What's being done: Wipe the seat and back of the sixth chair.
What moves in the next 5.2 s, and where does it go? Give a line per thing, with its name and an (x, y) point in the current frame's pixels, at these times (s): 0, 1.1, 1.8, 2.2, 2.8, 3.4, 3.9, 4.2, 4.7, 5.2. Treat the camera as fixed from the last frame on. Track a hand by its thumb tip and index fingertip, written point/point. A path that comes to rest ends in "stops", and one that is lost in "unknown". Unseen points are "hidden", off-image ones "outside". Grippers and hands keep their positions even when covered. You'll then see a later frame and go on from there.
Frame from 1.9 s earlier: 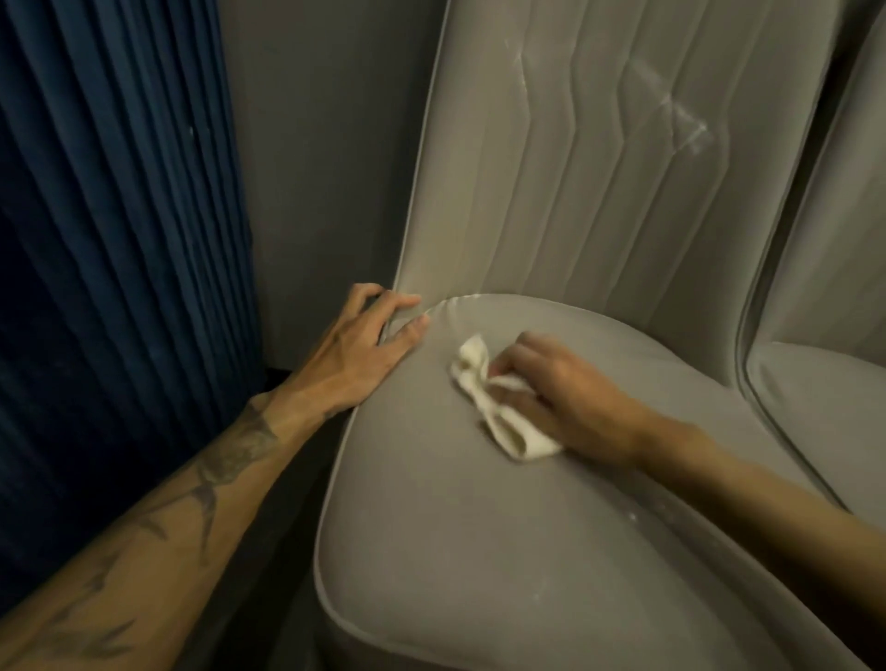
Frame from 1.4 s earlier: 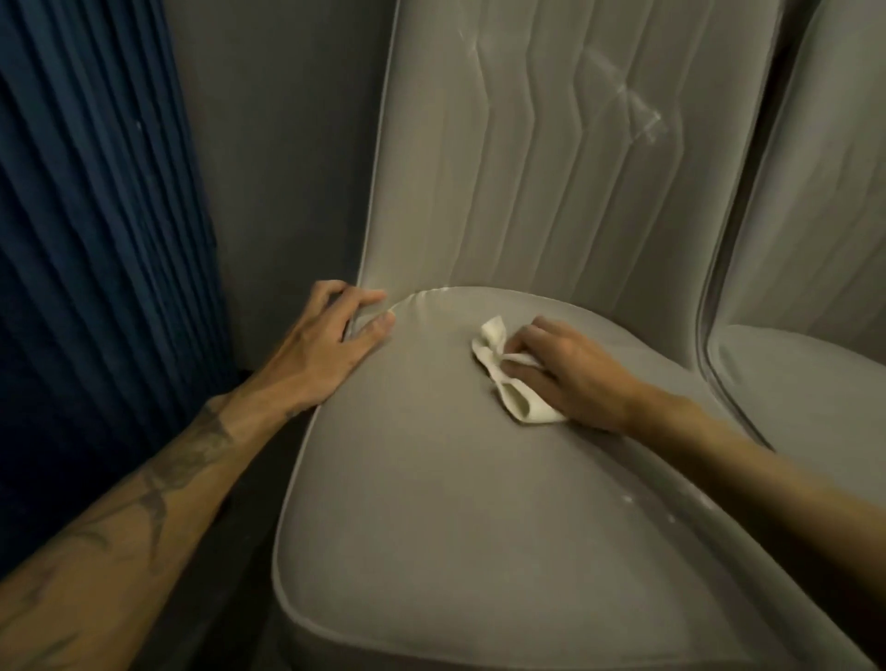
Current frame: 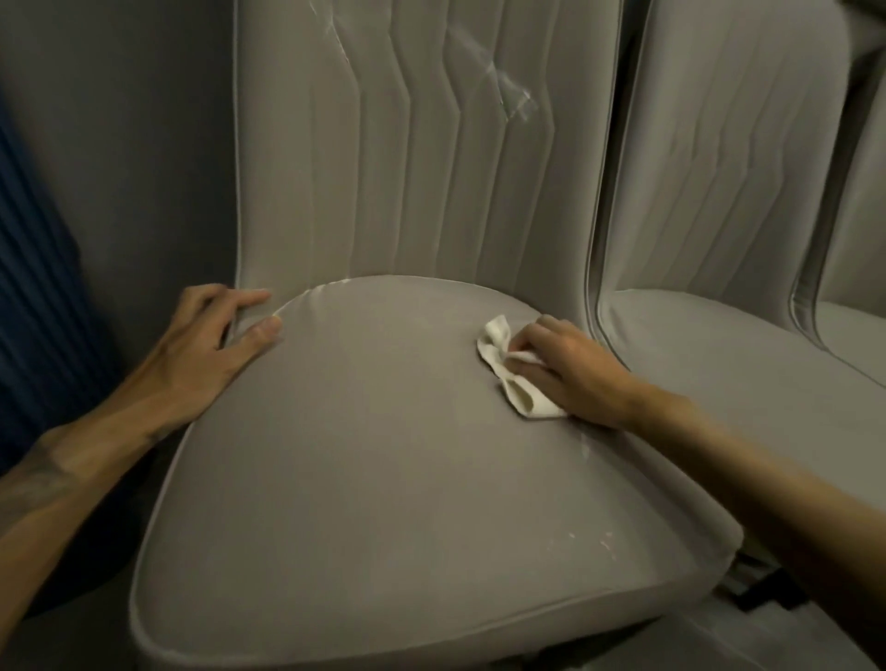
white cloth: (519, 374) (615, 455) (515, 573) (514, 520) (313, 581) (130, 647) (198, 432) (77, 665) (142, 653) (533, 598)
left hand: (272, 322)/(270, 296) (279, 329)/(276, 306) (257, 342)/(246, 313) (261, 319)/(256, 294) (277, 325)/(269, 299) (274, 324)/(266, 302) (234, 295)/(265, 292) (257, 314)/(266, 299) (259, 314)/(264, 299) (267, 317)/(266, 306)
right hand: (507, 359)/(510, 350) (601, 434)/(596, 428) (511, 528)/(518, 516) (516, 489)/(532, 480) (319, 531)/(343, 512) (155, 618)/(166, 578) (190, 374)/(213, 335) outside/(97, 640) (107, 561)/(161, 527) (512, 542)/(548, 557)

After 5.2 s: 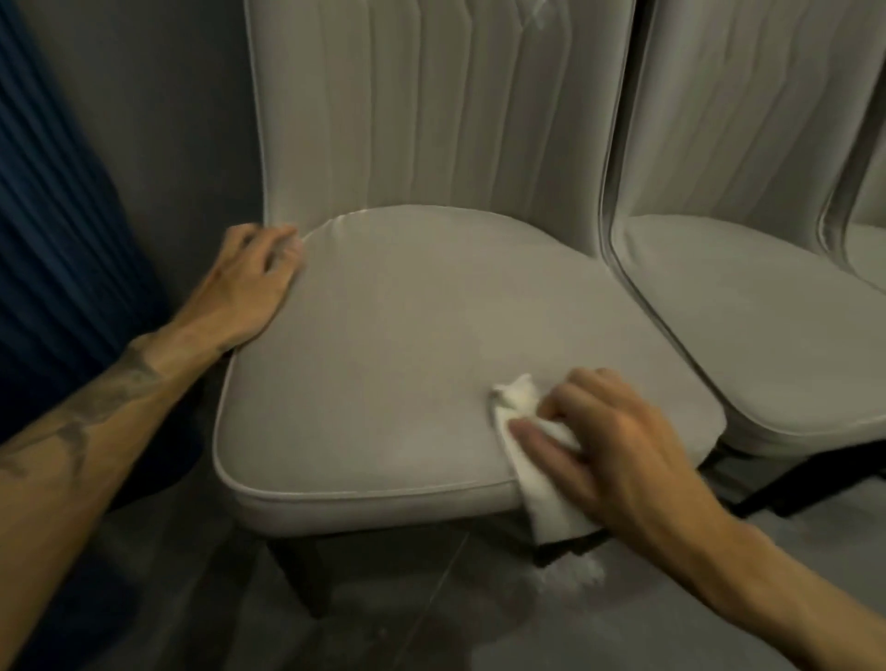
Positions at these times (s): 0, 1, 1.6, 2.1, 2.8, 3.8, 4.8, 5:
white cloth: (533, 463) (656, 407) (540, 273) (493, 246) (425, 231) (339, 287) (194, 333) (263, 297)
left hand: (297, 244)/(295, 236) (320, 240)/(300, 235) (303, 233)/(296, 231) (301, 238)/(287, 234) (310, 246)/(294, 240) (294, 228)/(294, 237) (267, 176)/(285, 210) (265, 168)/(288, 210)
right hand: (516, 421)/(547, 434) (640, 347)/(662, 359) (560, 239)/(565, 250) (508, 222)/(509, 230) (453, 199)/(452, 203) (319, 237)/(315, 244) (203, 270)/(205, 274) (286, 252)/(290, 249)

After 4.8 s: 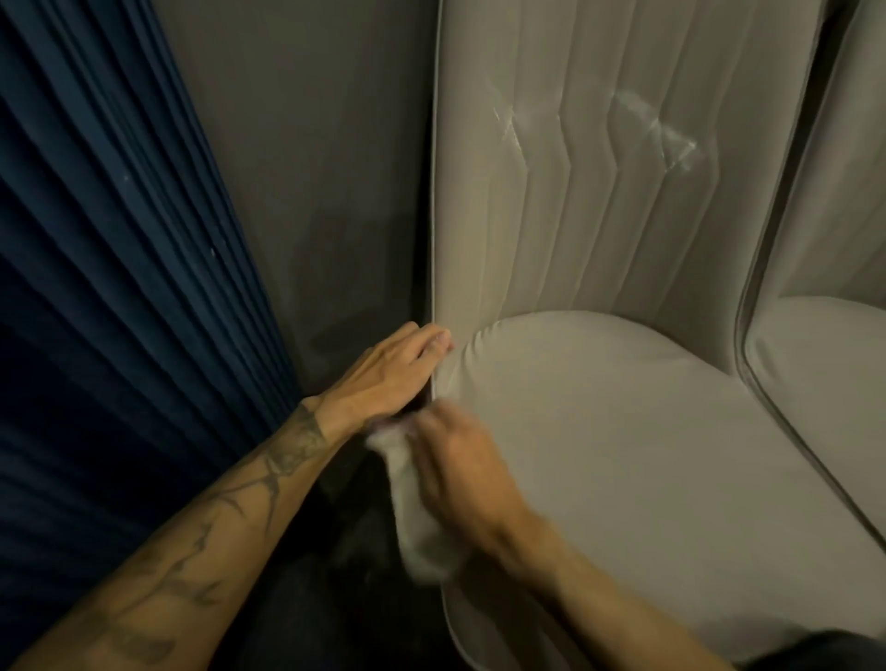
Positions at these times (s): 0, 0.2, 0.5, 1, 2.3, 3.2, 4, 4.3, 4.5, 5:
white cloth: (411, 501) (442, 441) (480, 396) (431, 433) (713, 32) (679, 112) (705, 43) (654, 195) (688, 99) (643, 186)
left hand: (443, 333)/(450, 351) (444, 329)/(453, 351) (445, 333)/(450, 355) (447, 332)/(447, 359) (501, 49)/outside (508, 49)/outside (504, 48)/outside (502, 51)/outside stops
right hand: (412, 440)/(407, 437) (460, 400)/(458, 390) (517, 360)/(514, 353) (438, 402)/(451, 395) (729, 1)/(757, 5) (701, 67)/(723, 69) outside (661, 176)/(673, 162) (714, 60)/(739, 58) (659, 160)/(678, 158)

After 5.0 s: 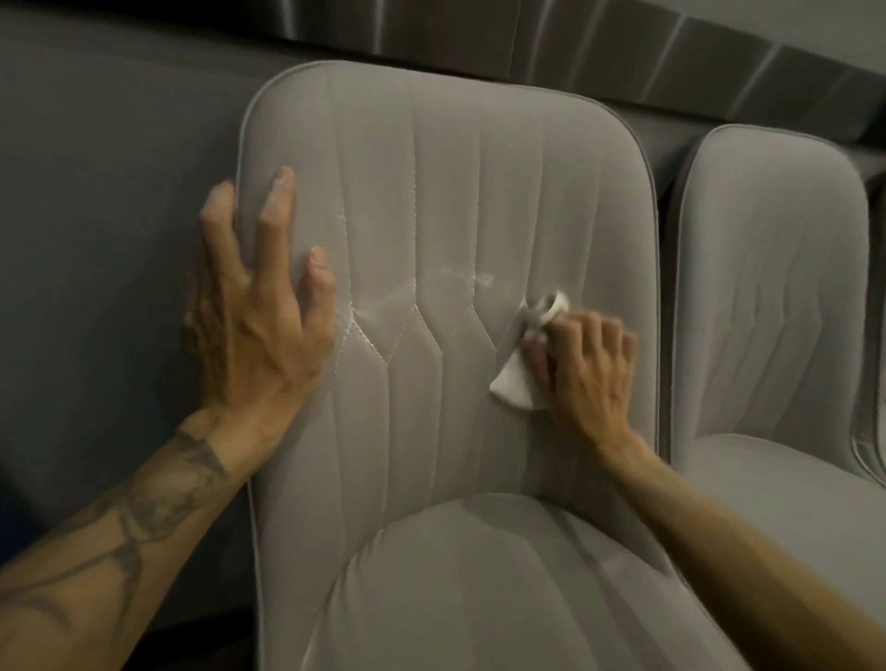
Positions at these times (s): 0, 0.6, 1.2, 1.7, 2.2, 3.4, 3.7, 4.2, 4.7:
white cloth: (522, 362) (485, 332) (476, 332) (465, 327) (449, 352) (400, 249) (393, 476) (384, 423) (370, 321)
left hand: (312, 251)/(279, 177) (311, 249)/(278, 177) (314, 246)/(281, 176) (315, 245)/(280, 176) (315, 240)/(278, 175) (305, 235)/(281, 173) (301, 237)/(276, 170) (290, 208)/(273, 175) (266, 163)/(267, 165)
right hand: (533, 336)/(553, 332) (491, 300)/(511, 299) (482, 299)/(505, 298) (473, 293)/(491, 291) (452, 316)/(466, 309) (421, 200)/(441, 206) (393, 446)/(406, 435) (380, 393)/(396, 382) (369, 281)/(390, 273)

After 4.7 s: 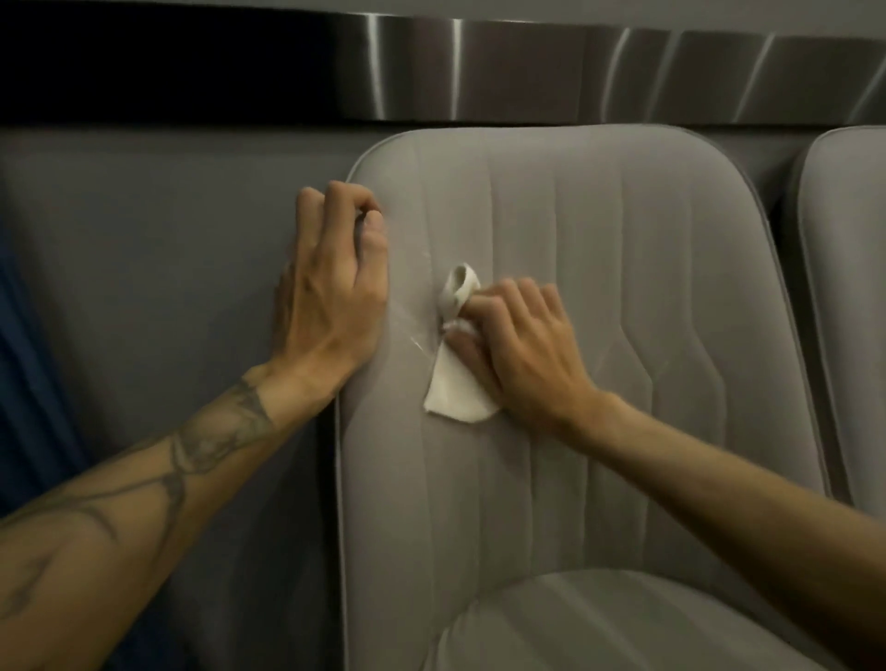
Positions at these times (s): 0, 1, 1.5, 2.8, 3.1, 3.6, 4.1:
white cloth: (457, 357) (424, 219) (385, 244) (403, 468) (366, 477) outside (381, 542)
left hand: (366, 215)/(366, 220) (356, 204)/(362, 184) (343, 196)/(364, 187) (369, 216)/(361, 176) (368, 209)/(364, 183) (377, 216)/(367, 181) (373, 216)/(362, 181)
right hand: (455, 316)/(474, 310) (426, 165)/(452, 163) (381, 182)/(407, 181) (403, 423)/(420, 416) (371, 428)/(389, 416) (367, 629)/(386, 607) (379, 488)/(398, 472)

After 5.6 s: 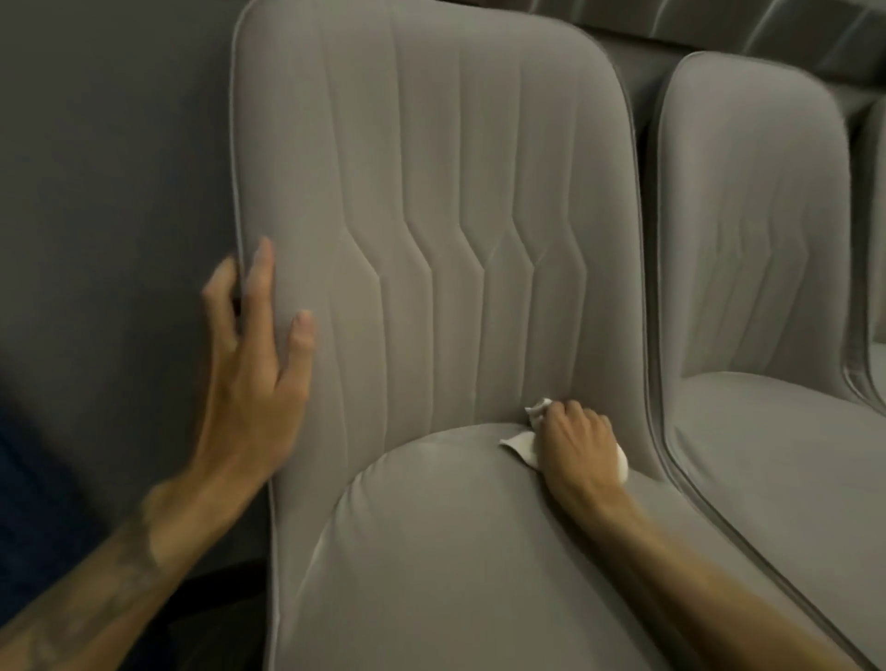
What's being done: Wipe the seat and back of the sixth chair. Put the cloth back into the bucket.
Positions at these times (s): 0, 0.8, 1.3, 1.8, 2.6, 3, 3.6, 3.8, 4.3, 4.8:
white cloth: (533, 440) (369, 492) (323, 626) (328, 550) outside (831, 596) hidden hidden outside outside
left hand: (304, 318)/(267, 248) (294, 373)/(270, 302) (284, 382)/(270, 307) (277, 405)/(263, 333) outside unknown
right hand: (546, 422)/(546, 416) (374, 459)/(378, 457) (312, 562)/(326, 569) (334, 495)/(342, 489) outside (691, 441)/(638, 434) unknown

